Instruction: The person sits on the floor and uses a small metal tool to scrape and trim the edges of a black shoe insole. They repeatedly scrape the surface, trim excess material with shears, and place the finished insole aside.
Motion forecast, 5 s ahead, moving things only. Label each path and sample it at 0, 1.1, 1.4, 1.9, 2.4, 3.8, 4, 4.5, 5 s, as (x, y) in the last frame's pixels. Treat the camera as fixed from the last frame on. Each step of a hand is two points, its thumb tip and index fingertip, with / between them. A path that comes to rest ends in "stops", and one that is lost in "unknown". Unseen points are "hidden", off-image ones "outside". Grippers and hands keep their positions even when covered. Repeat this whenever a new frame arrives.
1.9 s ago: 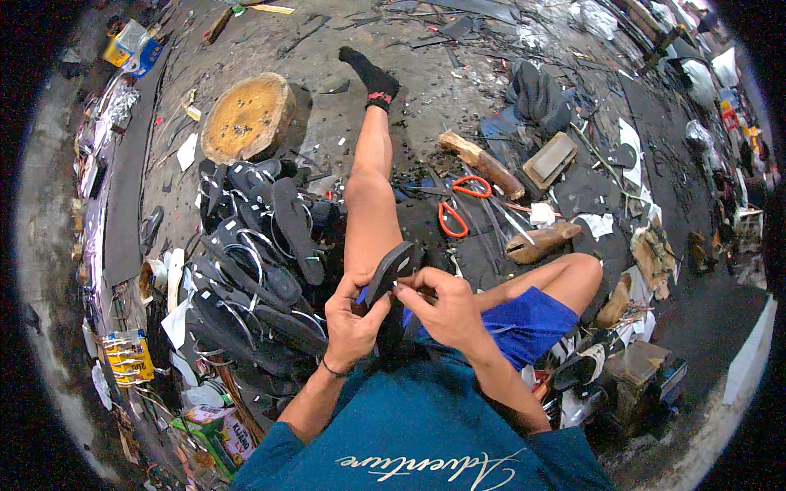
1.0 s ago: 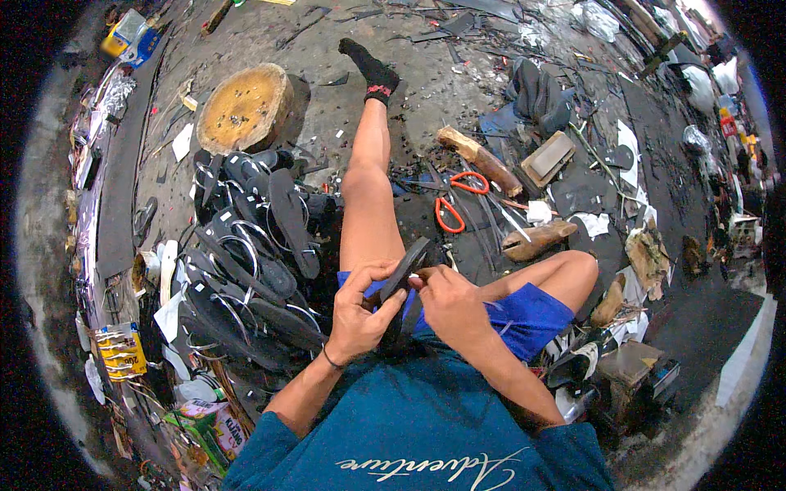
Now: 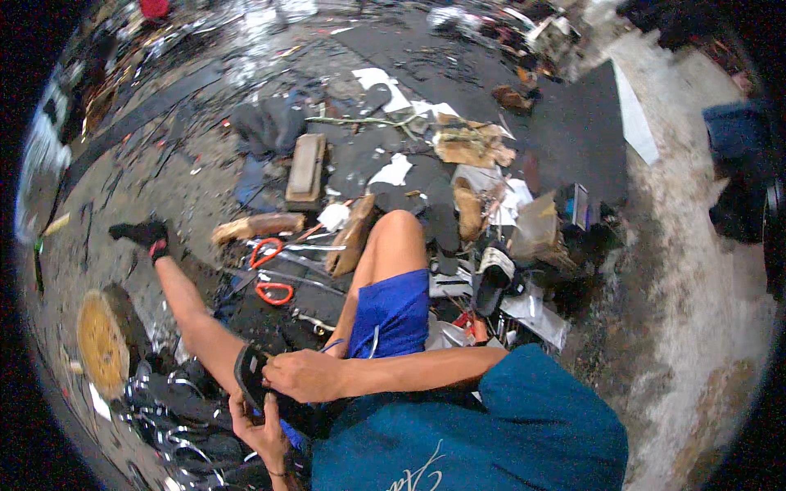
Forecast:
black flip-flop sole: (252, 381) (255, 375) (281, 380) (297, 386) (241, 386) (213, 354) (213, 354) (223, 354) (224, 338)
clear plastic strap: hidden hidden hidden hidden (275, 358) (213, 326) stops
left hand: (268, 396)/(251, 384) (271, 389)/(254, 379) (293, 398)/(271, 384) (303, 396)/(279, 391) (267, 434)/(247, 414) (257, 379)/(219, 372) (251, 378)/(226, 364) (250, 379)/(240, 358) (247, 383)/(227, 356)
right hand: (273, 388)/(275, 379) (276, 377)/(281, 371) (296, 384)/(299, 382) (312, 376)/(307, 369) (303, 284)/(303, 278) (262, 364)/(269, 356) (258, 370)/(260, 360) (266, 362)/(249, 350) (274, 358)/(261, 350)

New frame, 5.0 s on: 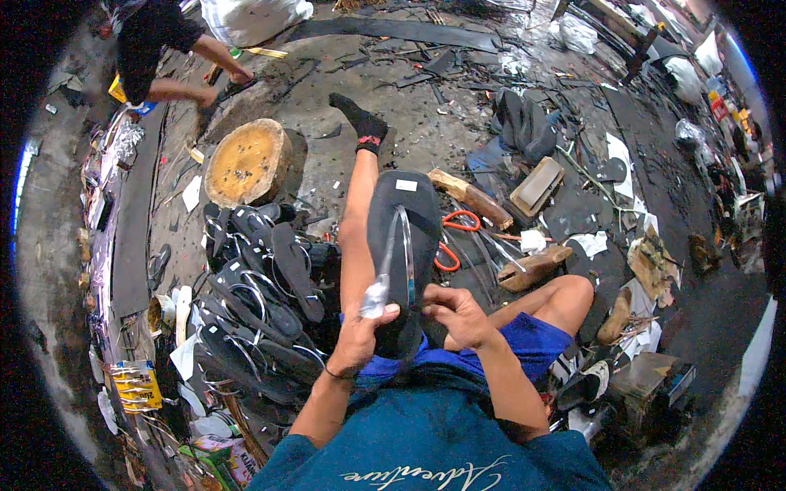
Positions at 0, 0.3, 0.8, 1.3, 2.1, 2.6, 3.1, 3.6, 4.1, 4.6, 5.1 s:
black flip-flop sole: (403, 258) (405, 295) (388, 329) (397, 333) (406, 336) (397, 287) (449, 312) (402, 274) (345, 263) (331, 249) (350, 243)
clear plastic strap: (400, 239) (445, 292) (406, 353) (416, 373) (418, 376) (431, 276) (458, 284) (401, 238) (337, 236) (301, 239) (316, 235)
orange-handled shears: (452, 233) (452, 233) (452, 233) (452, 233) (452, 233) (452, 233) (452, 233) (452, 233) (450, 230) (438, 239) (416, 308)
left hand: (393, 307)/(389, 272) (375, 337)/(372, 300) (387, 323)/(380, 311) (405, 336)/(399, 319) (407, 338)/(405, 305) (388, 312)/(380, 290) (424, 345)/(437, 336) (409, 290)/(400, 264) (358, 274)/(349, 257) (317, 256)/(340, 239) (341, 256)/(358, 245)
right hand: (425, 307)/(420, 291) (474, 260)/(470, 246) (410, 327)/(408, 310) (417, 331)/(422, 323) (420, 333)/(426, 325) (453, 315)/(472, 263) (445, 267)/(448, 254) (428, 306)/(413, 291) (431, 267)/(433, 250) (441, 247)/(453, 244) (400, 306)/(414, 306)

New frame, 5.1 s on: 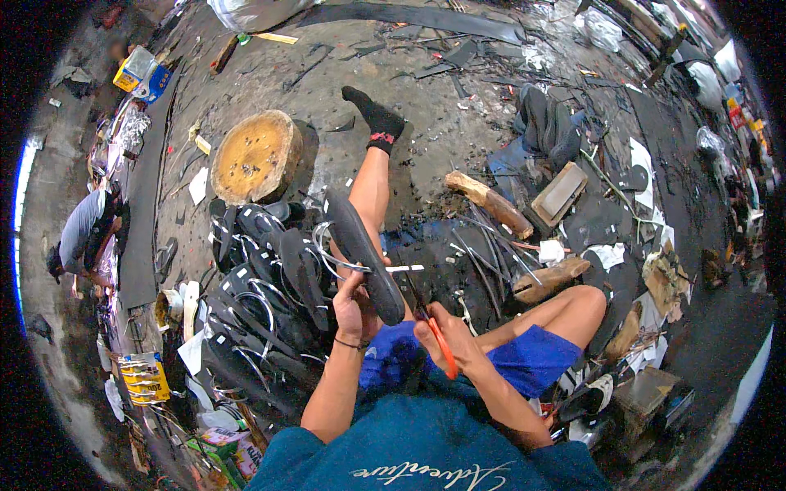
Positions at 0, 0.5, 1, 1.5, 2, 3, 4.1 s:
black flip-flop sole: (364, 255) (281, 240) hidden hidden hidden hidden hidden
clear plastic strap: (327, 245) (270, 225) hidden hidden hidden hidden hidden
orange-handled shears: (430, 325) (456, 276) (469, 281) (474, 273) (479, 266) stops
stack of black soles: (547, 125) (547, 125) (547, 125) (547, 125) (547, 125) (508, 107) (423, 203)
left hand: (353, 269)/(372, 257) (297, 245)/(266, 245) (333, 299)/(287, 269) (303, 240)/(270, 210) (472, 124)/(468, 109) (505, 119)/(484, 106) (429, 316)/(413, 282)
right hand: (414, 325)/(428, 320) (451, 274)/(473, 271) (480, 270)/(482, 268) (609, 293)/(578, 282) (501, 364)/(486, 369) (512, 127)/(513, 122) (442, 317)/(449, 309)

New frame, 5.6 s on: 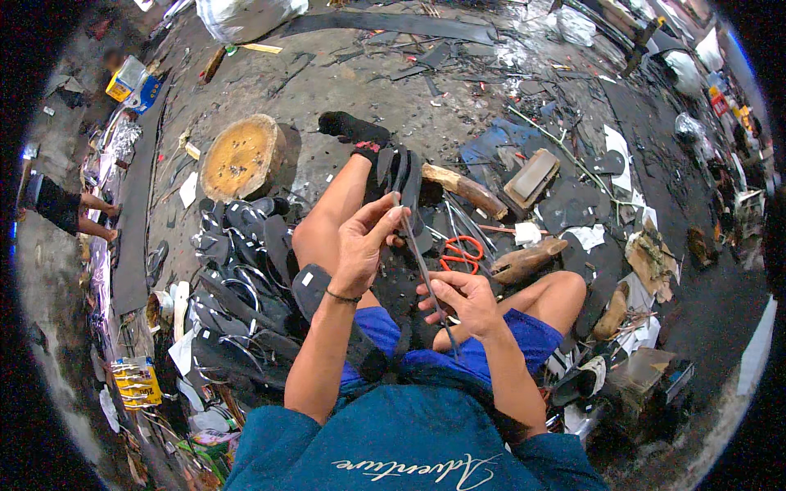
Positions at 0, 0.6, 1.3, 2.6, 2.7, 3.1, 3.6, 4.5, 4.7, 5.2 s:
black flip-flop sole: (329, 313) (329, 313) (329, 313) (329, 313) (329, 313) (329, 313) (329, 313) (357, 320) (365, 321) (365, 323)
clear plastic strap: (424, 270) (375, 268) (420, 264) stops
clear plastic strap: hidden hidden hidden (382, 244) (385, 267) (398, 281) (374, 269) (362, 310) (367, 312) (379, 316)
left hand: (394, 211)/(391, 192) (344, 235)/(340, 220) (381, 219)/(364, 204) (375, 269)/(360, 234) (362, 241)/(352, 219) (379, 268)/(372, 247) (370, 273)/(364, 259) (357, 319)/(343, 303) (366, 332)/(355, 316) (368, 329)/(359, 313)
right hand: (432, 283)/(423, 278) (403, 277)/(405, 265) (484, 235)/(490, 234) (417, 266)/(408, 274) (412, 284)/(406, 290) (409, 288)/(406, 276) (383, 283)/(381, 270) (367, 313)/(375, 304) (374, 315)/(388, 309) (389, 323)/(392, 316)

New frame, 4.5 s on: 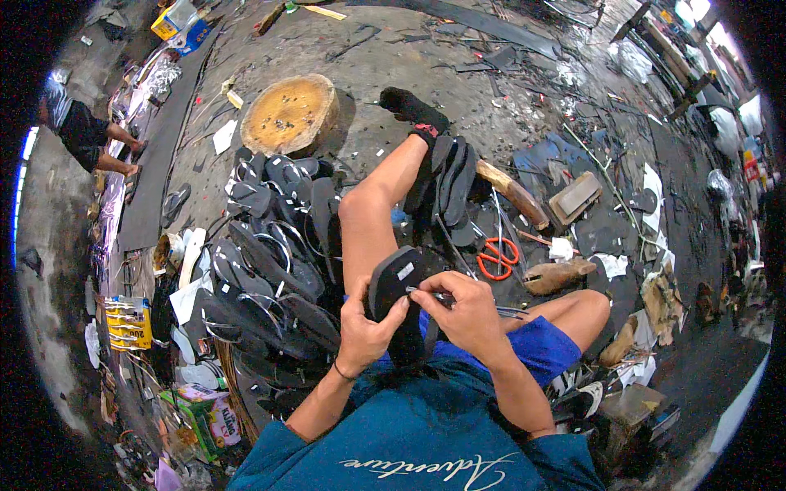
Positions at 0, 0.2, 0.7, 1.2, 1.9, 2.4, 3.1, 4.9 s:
black flip-flop sole: (403, 301) (409, 302) (406, 305) (423, 309) (471, 348) (440, 288) (429, 238) (427, 251)
clear plastic strap: (413, 291) (416, 294) (423, 300) (440, 304) (461, 333) (465, 283) (468, 200) (470, 200)
left hand: (405, 300)/(392, 280) (410, 314)/(402, 296) (411, 311)/(405, 294) (425, 316)/(424, 292) (458, 363)/(455, 345) (440, 321)/(428, 295) (440, 283)/(427, 246) (423, 282)/(434, 264)
right hand: (419, 294)/(427, 287) (422, 298)/(435, 295) (432, 309)/(435, 302) (445, 313)/(449, 309) (484, 360)/(474, 340) (472, 301)/(478, 288) (471, 294)/(472, 292) (442, 287)/(434, 284)

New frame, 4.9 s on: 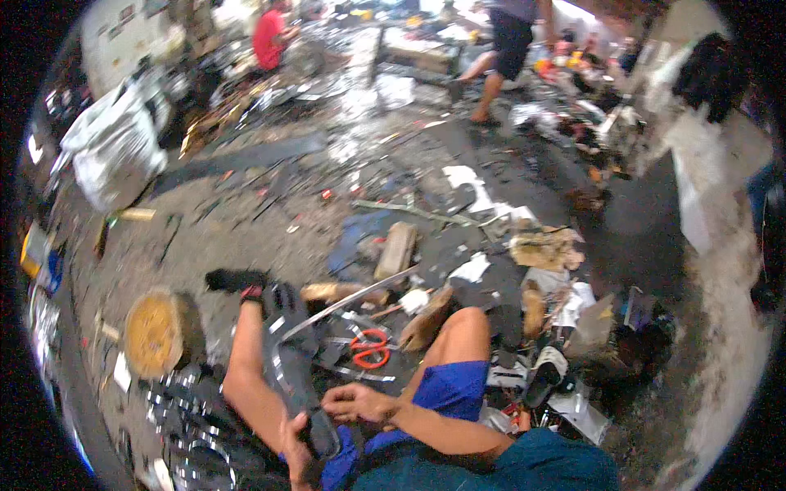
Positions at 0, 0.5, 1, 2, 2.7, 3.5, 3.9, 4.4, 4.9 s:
orange-handled shears: (366, 344) (366, 344) (366, 344) (366, 344) (366, 344) hidden hidden (367, 347) (380, 379)
black flip-flop sole: (298, 387) (310, 374) (327, 406) (329, 423) (337, 426) (357, 397) (335, 397) (264, 390) (256, 383)
clear plastic strap: (295, 334) (305, 334) (369, 368) (342, 414) (349, 413) (352, 371) (328, 372) (239, 380) (232, 386)
left hand: (305, 412)/(307, 394) (314, 413)/(311, 389) (326, 443)/(311, 409) (332, 427)/(309, 398) (341, 429)/(322, 399) (352, 433)/(356, 425) (345, 412)/(318, 391) (267, 403)/(274, 396) (257, 396)/(269, 372)
right hand: (324, 405)/(319, 407) (340, 406)/(337, 405) (350, 365)/(347, 360) (360, 416)/(361, 410) (357, 415)/(349, 401) (358, 351)/(348, 345) (329, 350)/(325, 342) (371, 335)/(369, 327) (362, 378)/(373, 383)

